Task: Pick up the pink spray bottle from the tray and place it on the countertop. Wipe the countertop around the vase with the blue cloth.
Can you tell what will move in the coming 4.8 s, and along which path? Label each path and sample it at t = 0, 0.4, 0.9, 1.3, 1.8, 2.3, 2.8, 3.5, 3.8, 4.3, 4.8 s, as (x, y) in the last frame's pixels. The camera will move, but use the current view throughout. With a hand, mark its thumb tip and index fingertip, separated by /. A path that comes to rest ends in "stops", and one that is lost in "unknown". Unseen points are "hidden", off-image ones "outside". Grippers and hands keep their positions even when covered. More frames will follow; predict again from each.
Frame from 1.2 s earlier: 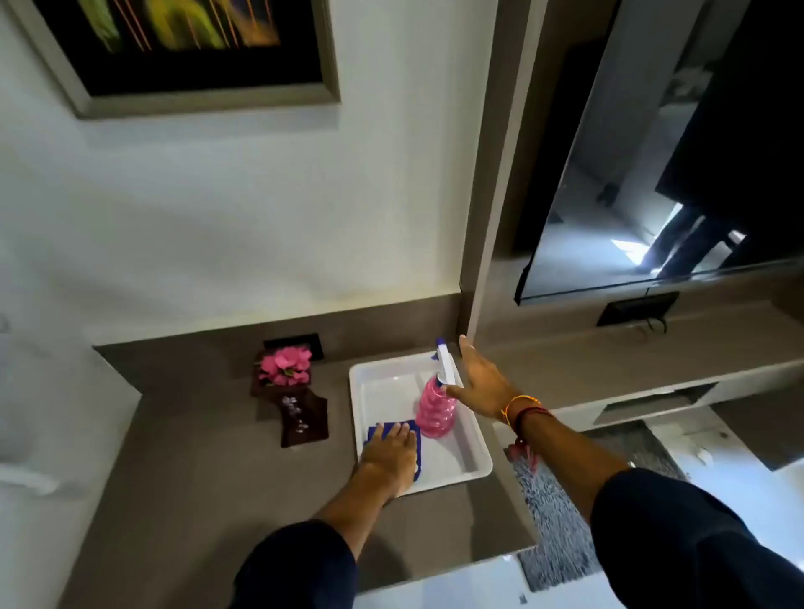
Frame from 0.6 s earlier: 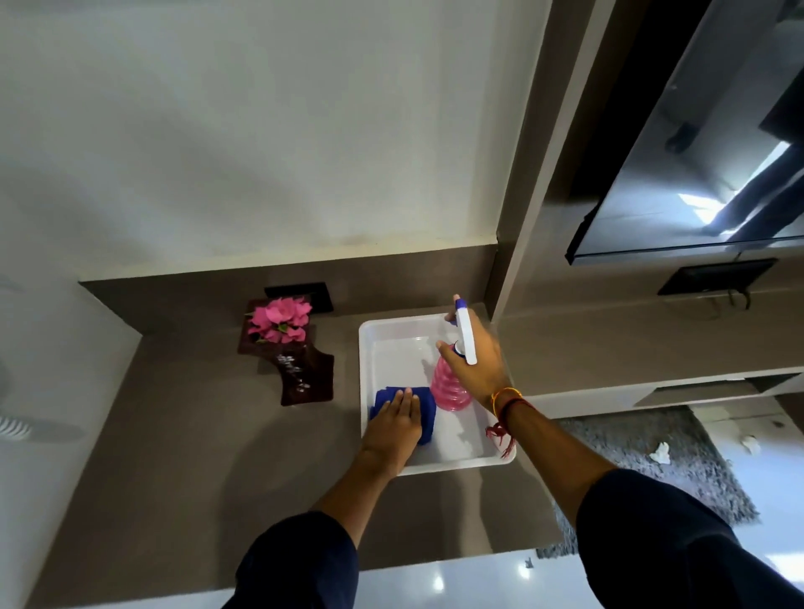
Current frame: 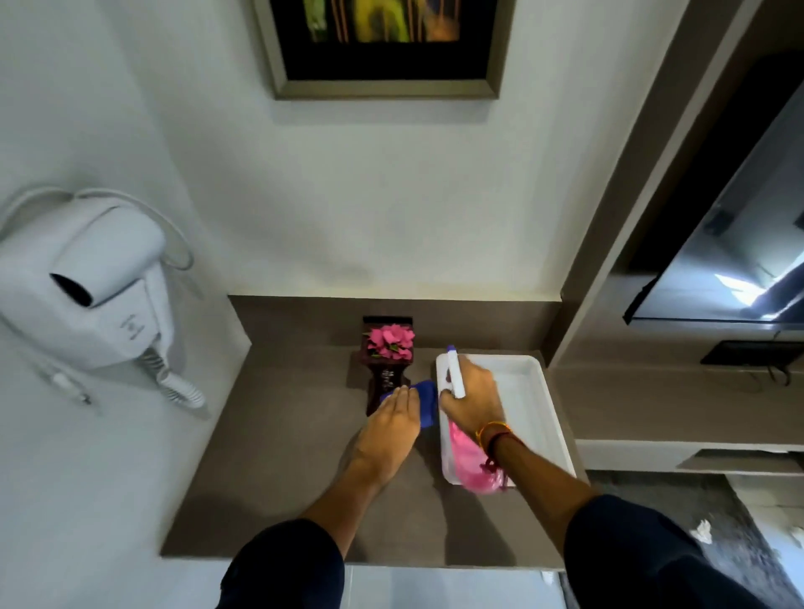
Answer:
pink spray bottle: (470, 446) (414, 506) (489, 434) (532, 409) (532, 413) stops
blue cloth: (417, 403) (365, 436) (418, 412) (428, 410) (426, 406) (404, 419) (371, 434) (392, 382) (385, 402) (376, 431) (381, 380)
left hand: (397, 453)/(405, 412) (348, 478)/(349, 458) (394, 455)/(403, 419) (399, 461)/(409, 417) (398, 465)/(407, 420) (386, 442)/(396, 402) (362, 473)/(361, 432) (406, 404)/(383, 387) (404, 432)/(388, 395) (392, 444)/(388, 414) (406, 406)/(380, 376)
right hand: (446, 391)/(449, 379) (379, 438)/(379, 434) (479, 381)/(482, 370) (525, 375)/(529, 352) (532, 412)/(550, 358) (428, 370)/(441, 322) (400, 363)/(400, 323) (400, 366)/(402, 337) stops

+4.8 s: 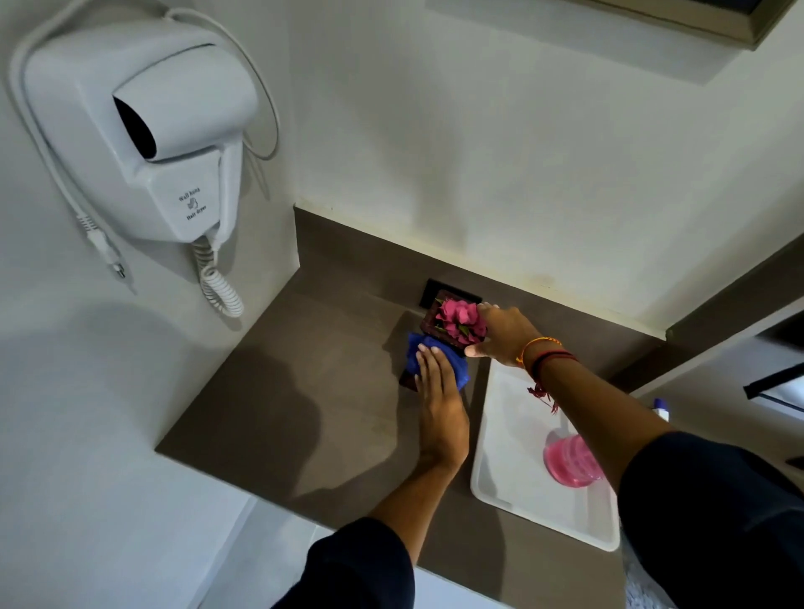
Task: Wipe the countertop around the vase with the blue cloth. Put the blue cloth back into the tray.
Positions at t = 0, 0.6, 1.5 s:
blue cloth: (436, 359) (412, 400) (529, 426)
left hand: (454, 397)/(438, 355) (421, 429)/(432, 394) (519, 477)/(534, 423)
right hand: (462, 354)/(473, 323) (464, 354)/(475, 325) (566, 396)/(523, 408)

